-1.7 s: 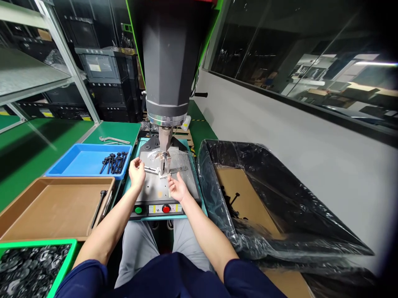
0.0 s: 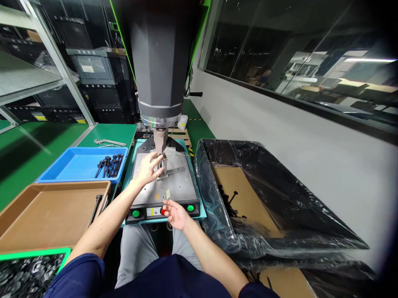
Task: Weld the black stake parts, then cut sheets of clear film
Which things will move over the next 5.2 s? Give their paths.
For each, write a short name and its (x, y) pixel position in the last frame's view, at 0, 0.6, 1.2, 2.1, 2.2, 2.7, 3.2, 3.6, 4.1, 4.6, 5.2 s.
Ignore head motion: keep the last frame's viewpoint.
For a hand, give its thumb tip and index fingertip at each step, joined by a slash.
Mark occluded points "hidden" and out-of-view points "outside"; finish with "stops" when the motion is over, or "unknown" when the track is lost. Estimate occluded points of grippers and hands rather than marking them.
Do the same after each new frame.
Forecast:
black plastic stake: (161, 167) (161, 167) (161, 167) (161, 167) (161, 167) (161, 167) (161, 167) (161, 167) (160, 165) (160, 167) (164, 183)
left hand: (163, 168)/(164, 156) (133, 213)/(123, 205) (135, 211)/(127, 205) (131, 209)/(125, 204) (129, 204)/(123, 200) (139, 192)/(133, 186) (148, 171)/(139, 167) (149, 161)/(145, 157) (151, 160)/(149, 155) (152, 160)/(150, 155) (148, 179)/(147, 175)
right hand: (168, 199)/(165, 202) (196, 210)/(201, 203) (192, 207)/(199, 200) stops

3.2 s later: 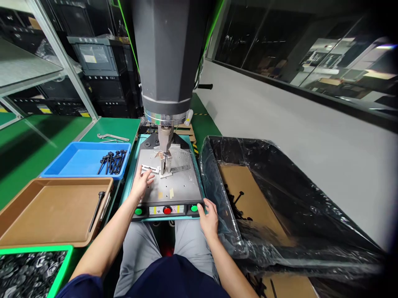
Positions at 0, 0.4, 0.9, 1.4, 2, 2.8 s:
black plastic stake: (165, 166) (165, 166) (164, 163) (164, 165) (168, 183) (152, 192)
left hand: (150, 169)/(142, 165) (152, 159)/(148, 154) (154, 158)/(152, 153) (155, 158)/(153, 153) (151, 178)/(149, 174) (154, 200)/(155, 194)

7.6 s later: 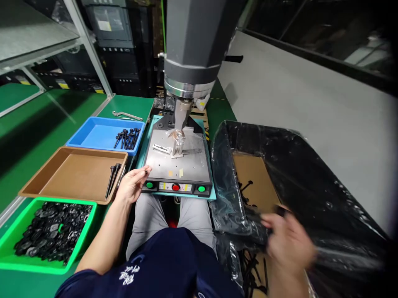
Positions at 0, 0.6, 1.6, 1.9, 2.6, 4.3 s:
black plastic stake: (267, 215) (176, 185) (179, 186) (180, 184) (179, 186) (179, 140)
left hand: (146, 171)/(144, 171) (173, 182)/(171, 179) (175, 188)/(175, 182) (177, 188)/(178, 177) (177, 180)/(177, 173) (177, 140)/(173, 136)
right hand: (265, 206)/(262, 203) (172, 188)/(171, 188) (180, 187)/(175, 194) (179, 188)/(176, 183) (181, 186)/(180, 176) (177, 135)/(178, 130)

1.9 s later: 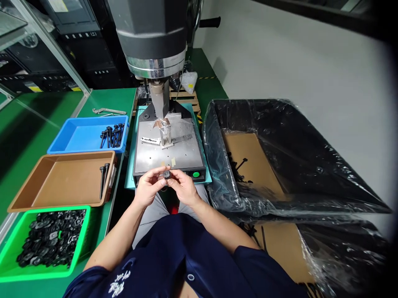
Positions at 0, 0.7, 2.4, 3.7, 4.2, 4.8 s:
black plastic stake: (167, 175) (169, 177) (165, 130) (164, 136) stops
clear film sheet: (162, 124) (162, 124) (160, 130) stops
left hand: (165, 180)/(165, 169) (166, 172)/(166, 164) (161, 130)/(157, 127) (160, 133)/(155, 128) (156, 133)/(151, 128) (138, 158)/(132, 154)
right hand: (166, 179)/(165, 175) (171, 176)/(168, 167) (161, 125)/(162, 119) (178, 137)/(172, 137) (177, 134)/(170, 135) (190, 163)/(191, 161)

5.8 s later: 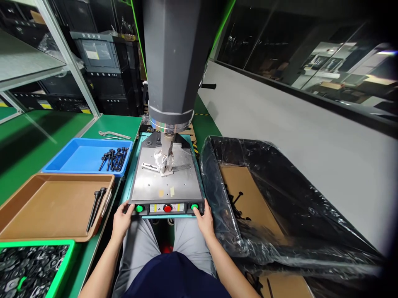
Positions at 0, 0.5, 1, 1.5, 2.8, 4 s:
black plastic stake: (167, 164) (167, 164) (167, 164) (164, 163) (169, 190) (151, 200)
left hand: (132, 203)/(128, 200) (153, 168)/(151, 166) (160, 159)/(157, 159) (161, 157)/(159, 158) (158, 161)/(154, 163) (152, 203)/(155, 200)
right hand: (195, 207)/(203, 198) (199, 202)/(203, 197) (164, 184)/(162, 178) (167, 156)/(170, 151) (164, 178)/(168, 176) (146, 204)/(148, 193)

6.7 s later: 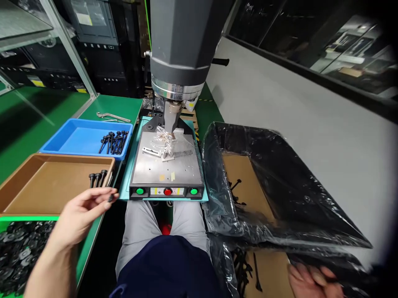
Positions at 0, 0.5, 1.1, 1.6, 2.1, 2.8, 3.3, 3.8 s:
black plastic stake: hidden (173, 200) (165, 206) (165, 203) (175, 209) (173, 178) (194, 148) hidden
clear film sheet: (165, 140) (165, 140) (165, 140) (165, 140) (165, 140) (165, 142) (182, 140) (168, 143)
small black plastic cap: (112, 198) (151, 193) (148, 198) (151, 190) (171, 192) hidden hidden hidden
left hand: (113, 202)/(112, 190) (150, 200)/(151, 189) (146, 203)/(146, 193) (152, 197)/(153, 185) (169, 197)/(173, 188) (160, 139)/(155, 141) (171, 144)/(164, 135) (171, 146)/(160, 134)

